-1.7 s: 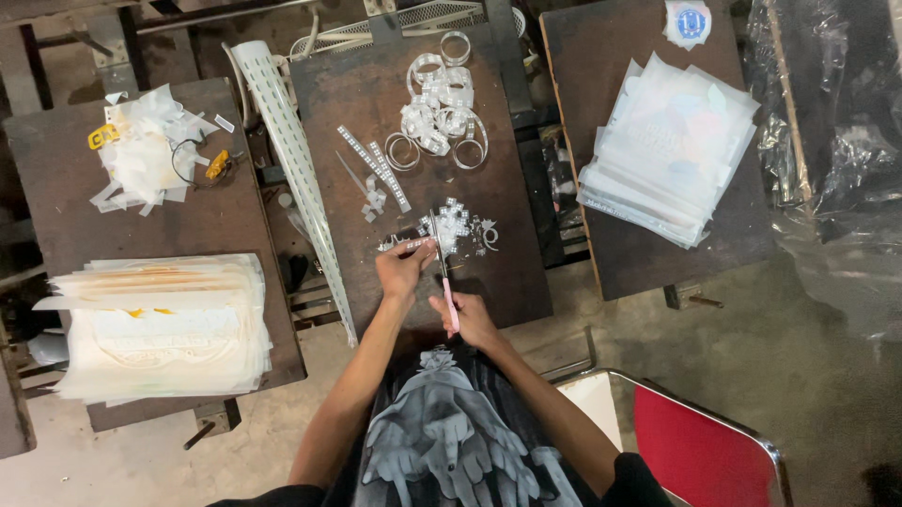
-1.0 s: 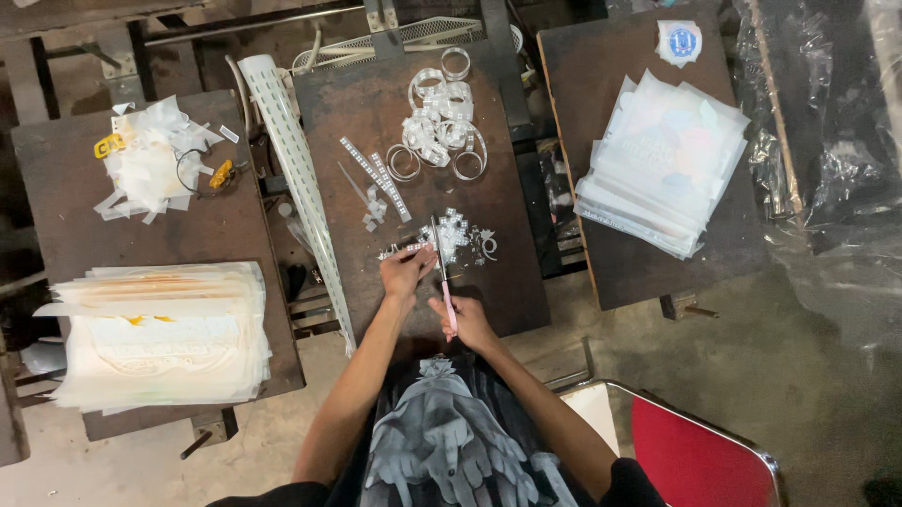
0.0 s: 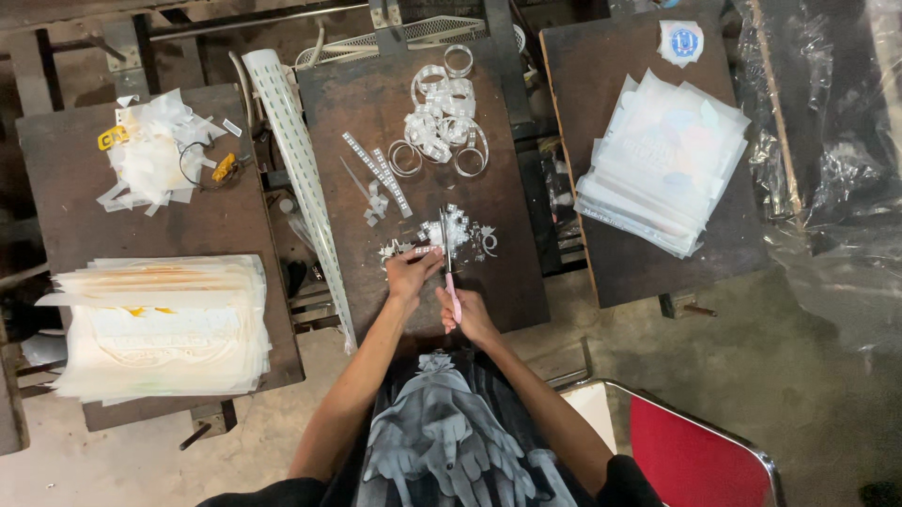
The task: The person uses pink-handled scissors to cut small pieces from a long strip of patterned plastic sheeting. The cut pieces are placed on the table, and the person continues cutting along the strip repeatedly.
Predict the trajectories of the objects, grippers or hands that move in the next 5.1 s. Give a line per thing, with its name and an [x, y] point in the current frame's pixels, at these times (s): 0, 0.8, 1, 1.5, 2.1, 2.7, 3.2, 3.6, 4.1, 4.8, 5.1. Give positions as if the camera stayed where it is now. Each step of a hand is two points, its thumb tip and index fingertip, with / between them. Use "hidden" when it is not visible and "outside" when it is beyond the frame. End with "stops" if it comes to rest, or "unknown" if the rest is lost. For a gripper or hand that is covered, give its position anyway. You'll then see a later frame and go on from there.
patterned plastic strip: [428, 249] [421, 239] [425, 244] [425, 243] [428, 243] [426, 243] [427, 244] [416, 236] [428, 245] stops
left hand: [442, 250]/[438, 248] [430, 239]/[424, 237] [434, 242]/[427, 241] [434, 243]/[427, 241] [436, 243]/[429, 243] [435, 245]/[426, 245] [435, 246]/[427, 246] [417, 238]/[414, 236] [431, 243]/[426, 240] stops

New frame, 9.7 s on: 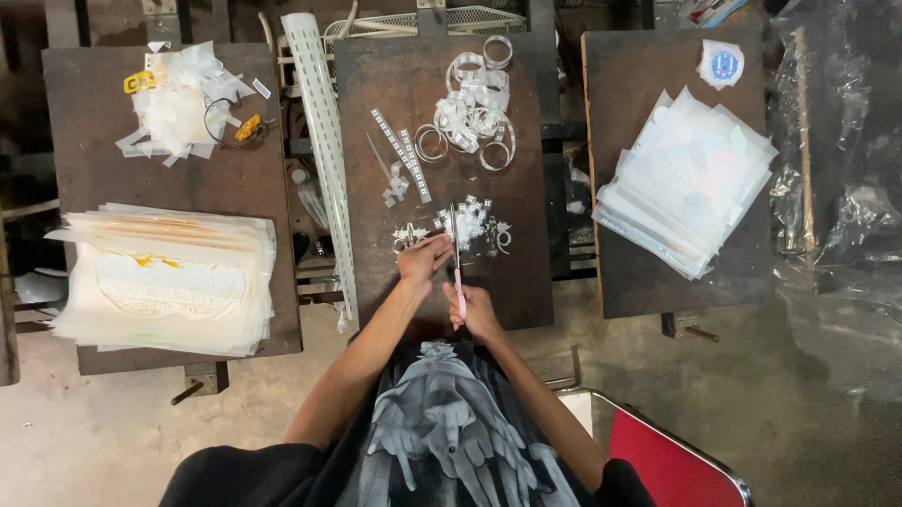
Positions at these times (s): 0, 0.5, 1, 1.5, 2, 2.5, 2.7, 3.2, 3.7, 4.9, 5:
pink-handled scissors: [458, 268] [482, 265] [484, 263] [468, 257] [468, 258] [455, 207] [445, 188] [424, 177] [420, 195] [406, 233] [405, 232]
patterned plastic strip: [414, 165] [414, 165] [414, 165] [414, 165] [414, 165] [411, 163] [422, 193] [375, 203] [338, 206] [354, 208] [354, 208]
left hand: [449, 240]/[445, 234] [459, 223]/[464, 219] [435, 197]/[436, 183] [428, 199]/[420, 179] [427, 204]/[421, 182] [414, 195]/[413, 193] [420, 223]/[420, 216] [415, 215]/[413, 211] [377, 189]/[373, 190] [392, 198]/[386, 199] [391, 199]/[386, 200]
right hand: [442, 283]/[451, 305] [465, 280]/[466, 300] [465, 280]/[465, 298] [451, 278]/[455, 294] [450, 278]/[453, 295] [430, 233]/[437, 238] [416, 211]/[422, 210] [411, 213]/[412, 212] [400, 233]/[410, 230] [393, 256]/[406, 277] [393, 258]/[406, 278]

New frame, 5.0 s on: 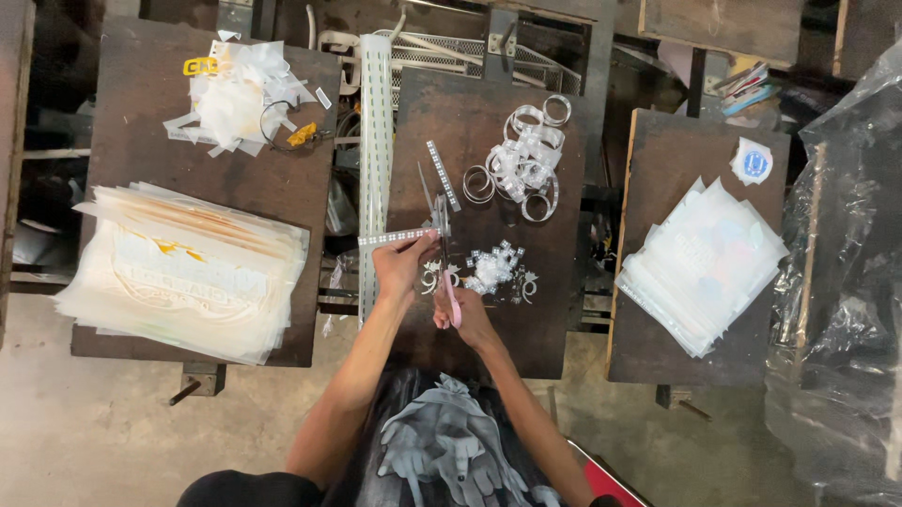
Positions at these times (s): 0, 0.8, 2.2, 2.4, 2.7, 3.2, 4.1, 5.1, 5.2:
pink-handled scissors: [445, 268] [438, 260] [491, 319] [490, 319] [489, 317] [489, 317] [479, 312] [484, 318] [483, 319]
patterned plastic strip: [399, 235] [396, 233] [463, 282] [463, 283] [463, 282] [462, 280] [452, 277] stops
left hand: [438, 234]/[432, 233] [429, 230]/[425, 234] [492, 290]/[483, 287] [494, 289]/[483, 283] [492, 290]/[484, 284] [490, 290]/[482, 282] [477, 284]/[467, 280] [475, 278]/[470, 270] [475, 278]/[469, 271]
right hand: [429, 292]/[437, 313] [422, 280]/[434, 302] [472, 338]/[476, 367] [473, 336]/[474, 359] [470, 335]/[474, 359] [473, 334]/[476, 361] [462, 327]/[466, 350] [463, 337]/[470, 361] [464, 337]/[469, 362]

